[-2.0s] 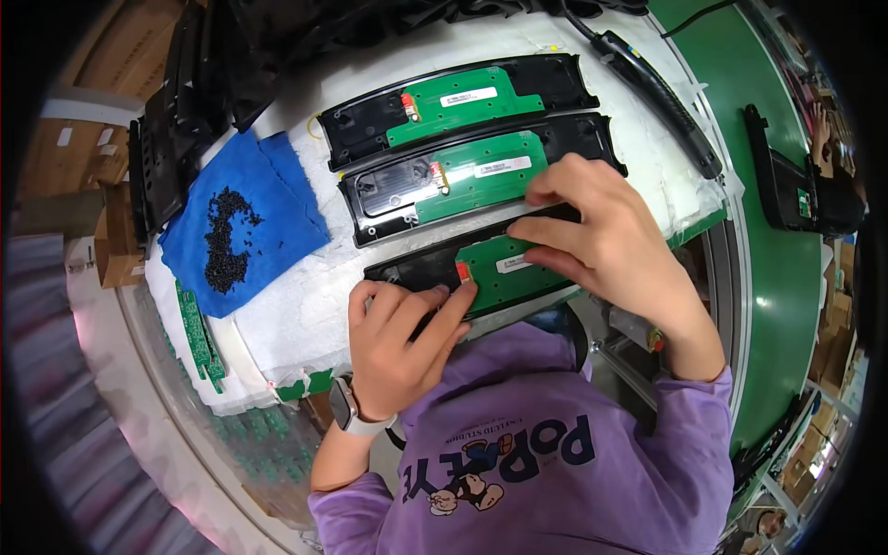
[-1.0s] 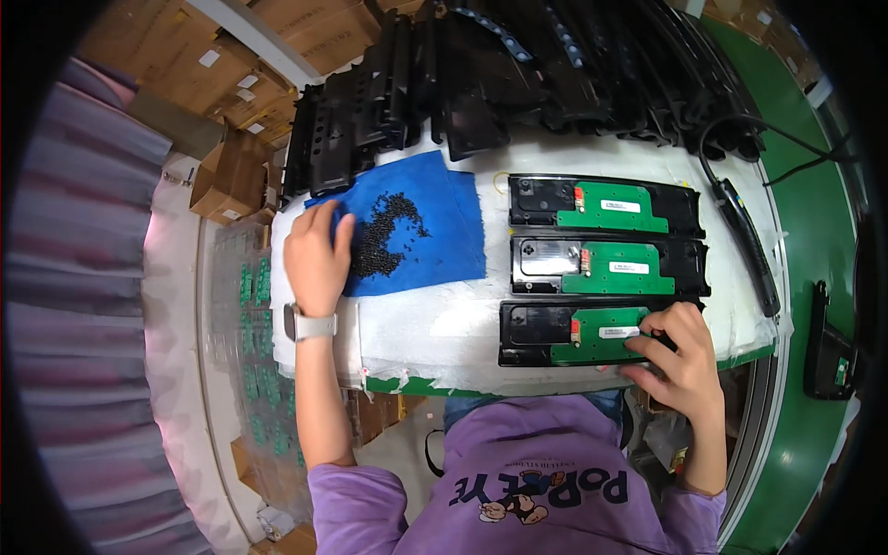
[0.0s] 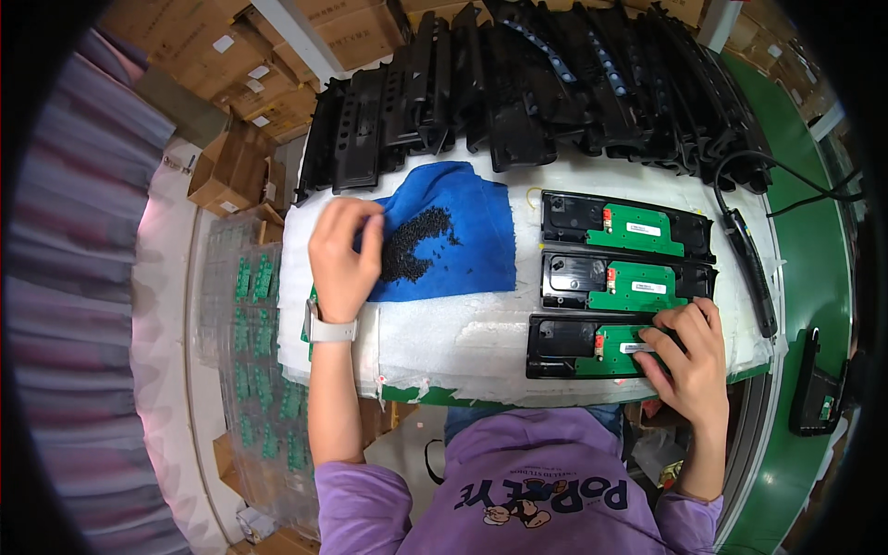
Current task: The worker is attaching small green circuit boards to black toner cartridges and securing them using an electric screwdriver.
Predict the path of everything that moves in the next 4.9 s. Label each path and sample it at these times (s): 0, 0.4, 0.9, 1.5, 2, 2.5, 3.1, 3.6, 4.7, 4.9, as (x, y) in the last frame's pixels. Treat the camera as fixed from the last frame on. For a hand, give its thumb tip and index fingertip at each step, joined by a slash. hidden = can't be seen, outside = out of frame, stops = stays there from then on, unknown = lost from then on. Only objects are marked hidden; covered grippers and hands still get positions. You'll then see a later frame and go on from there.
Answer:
black electric screwdriver: (751, 269) (751, 269) (748, 255) (814, 309) (806, 163) (780, 167) (692, 133) (673, 129) (779, 169) (781, 173)
left hand: (375, 218)/(375, 214) (419, 218)/(413, 204) (411, 211)/(410, 206) (529, 223)/(541, 234) (603, 235)/(613, 238) (601, 261)/(603, 252) (520, 191)/(532, 180) (531, 197)/(544, 205) (580, 226)/(588, 247) (582, 231)/(588, 247)
right hand: (647, 357)/(655, 335) (661, 360)/(671, 339) (756, 284)/(769, 265) (805, 336)/(801, 270) (832, 166)/(797, 113) (790, 141)/(746, 114) (657, 141)/(654, 122) (627, 147)/(638, 136) (817, 184)/(766, 135) (816, 193)/(762, 141)

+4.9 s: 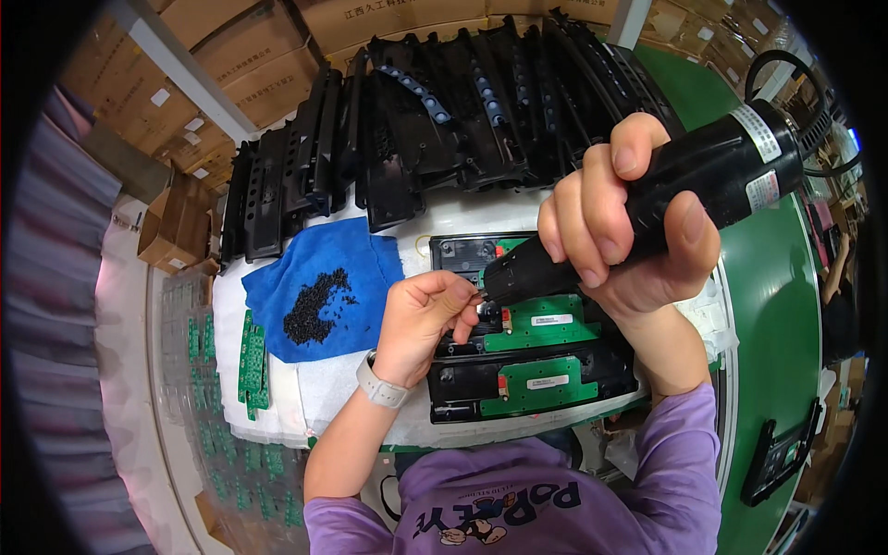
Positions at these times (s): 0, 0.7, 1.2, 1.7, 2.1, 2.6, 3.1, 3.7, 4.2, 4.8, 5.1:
black electric screwdriver: (655, 198) (649, 188) (612, 179) (566, 179) (566, 202) (650, 193) (632, 195) (577, 247) (575, 254) (663, 196) (652, 201)
left hand: (464, 280)/(475, 293) (474, 288)/(480, 299) (431, 255)/(443, 255) (430, 250)/(435, 241) (437, 255)/(441, 247) (479, 299)/(487, 286) (422, 257)/(439, 254) (417, 246)/(433, 254) (449, 255)/(441, 252) (485, 294)/(478, 294) (486, 300)/(479, 298)
right hand: (716, 212)/(628, 160) (673, 154)/(602, 141) (543, 212)/(545, 182) (505, 219)/(517, 195) (496, 243)/(516, 211) (695, 165)/(619, 147) (569, 260)/(552, 205) (512, 319)/(518, 281) (515, 326)/(522, 291) (713, 172)/(655, 151) (692, 179)/(634, 160)

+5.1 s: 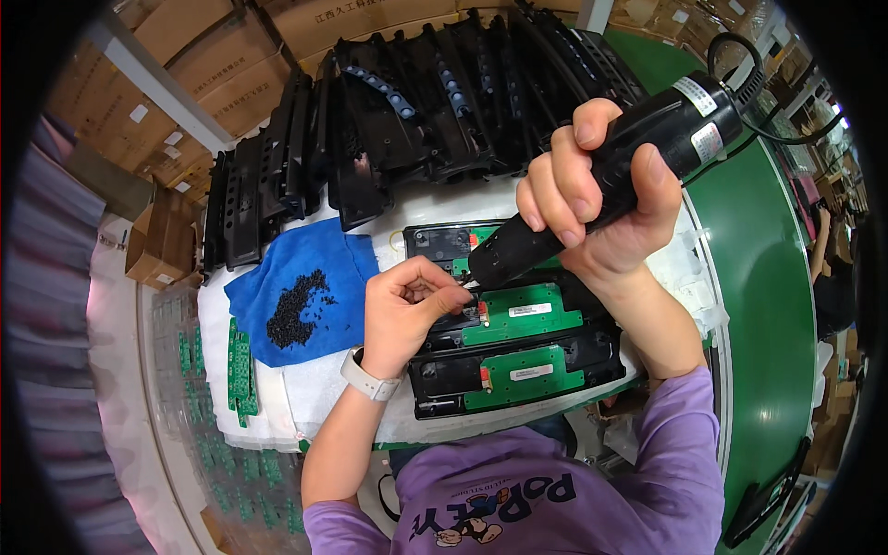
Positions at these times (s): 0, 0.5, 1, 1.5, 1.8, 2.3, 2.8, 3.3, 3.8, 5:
black electric screwdriver: (616, 173) (566, 164) (582, 187) (571, 189) (561, 197) (559, 164) (526, 179) (476, 221) (651, 161) (573, 132)
left hand: (462, 291)/(455, 289) (435, 295)/(434, 266) (439, 303)/(444, 288) (439, 309)/(439, 289) (444, 307)/(441, 289) (352, 284)/(328, 259) (280, 297)/(277, 295) (321, 267)/(337, 261) (454, 273)/(464, 267) (407, 263)/(414, 258)
right hand: (657, 148)/(593, 133) (566, 131)/(525, 132) (601, 161)/(543, 146) (611, 162)/(534, 154) (608, 163)/(548, 152) (527, 180)/(499, 156) (459, 227)/(462, 197) (418, 285)/(425, 258) (703, 130)/(626, 107) (528, 140)/(521, 133)

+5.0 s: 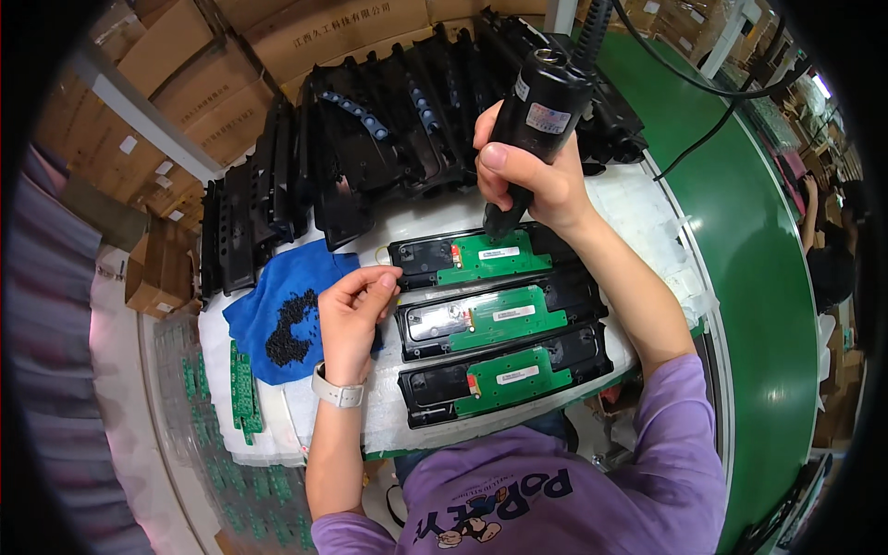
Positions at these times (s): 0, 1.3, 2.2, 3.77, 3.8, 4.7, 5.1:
black electric screwdriver: (530, 139) (573, 161) (613, 200) (650, 215) (648, 214) (613, 210) (594, 176)
left hand: (392, 277)/(398, 272) (449, 296)/(453, 289) (370, 262)/(383, 249) (442, 280)/(449, 268) (454, 289)/(462, 276) (462, 300)/(472, 289) (400, 280)/(398, 260)
right hand: (487, 152)/(483, 145) (579, 120)/(525, 124) (576, 229)/(564, 200) (680, 211)/(631, 181) (708, 197)/(652, 168) (649, 164)/(615, 157) (559, 176)/(550, 175)

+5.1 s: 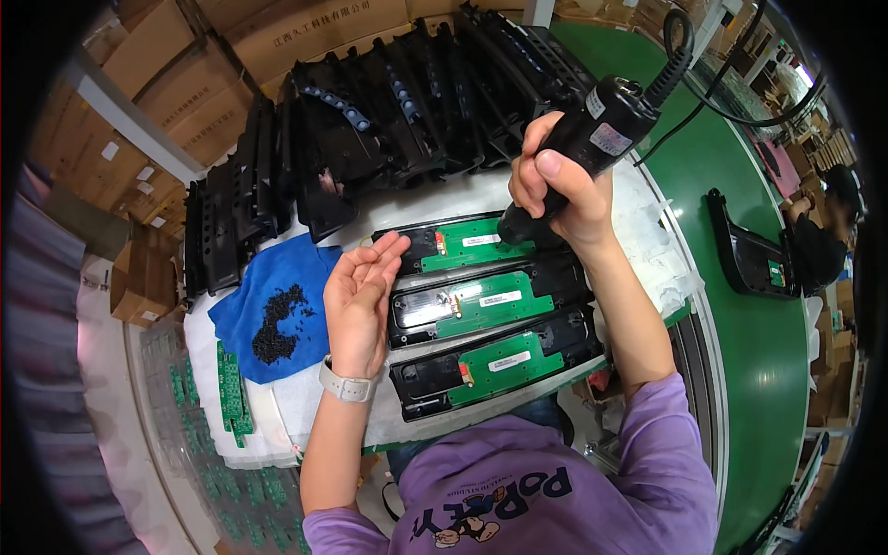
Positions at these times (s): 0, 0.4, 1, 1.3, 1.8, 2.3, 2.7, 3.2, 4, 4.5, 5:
black electric screwdriver: (576, 155) (548, 161) (604, 174) (601, 193) (596, 198) (581, 141) (558, 137) (536, 152) (597, 181) (633, 197) (655, 216)
left hand: (385, 270)/(382, 250) (371, 264)/(386, 259) (414, 262)/(415, 260) (445, 286)/(448, 292) (447, 291)/(451, 289) (444, 294)/(432, 265) (443, 292)/(436, 273) (438, 292)/(434, 277) (261, 294)/(261, 294) (390, 268)/(405, 270) (448, 292)/(460, 289)
right hand: (541, 156)/(532, 156) (495, 181)/(506, 171) (634, 149)/(589, 137) (651, 152)/(610, 144) (628, 166)/(591, 162) (544, 131)/(539, 124) (515, 131)/(520, 133) (479, 157)/(493, 161) (594, 179)/(561, 152) (642, 201)/(588, 161) (717, 222)/(651, 170)

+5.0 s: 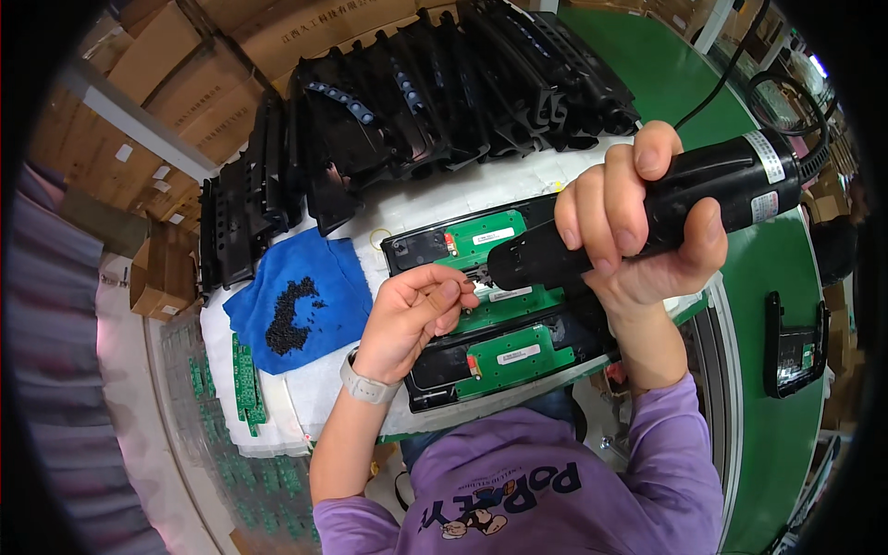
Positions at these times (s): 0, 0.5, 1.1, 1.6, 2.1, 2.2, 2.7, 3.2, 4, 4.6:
black electric screwdriver: (659, 208) (648, 237) (633, 191) (597, 190) (576, 209) (572, 217) (626, 211) (605, 196) (608, 217) (614, 219)
left hand: (454, 285)/(466, 283) (453, 295)/(462, 288) (453, 294)/(460, 293) (445, 284)/(451, 277) (434, 279)/(446, 269) (434, 278)/(446, 269) (461, 305)/(467, 293) (443, 280)/(450, 275) (465, 298)/(470, 289) (449, 292)/(463, 288)
right hand: (728, 214)/(654, 157) (716, 267)/(635, 193) (599, 222)/(573, 192) (531, 221)/(536, 198) (501, 262)/(516, 230) (502, 267)/(510, 234) (679, 194)/(621, 165) (613, 164)/(571, 155) (636, 225)/(586, 186) (669, 190)/(618, 160)

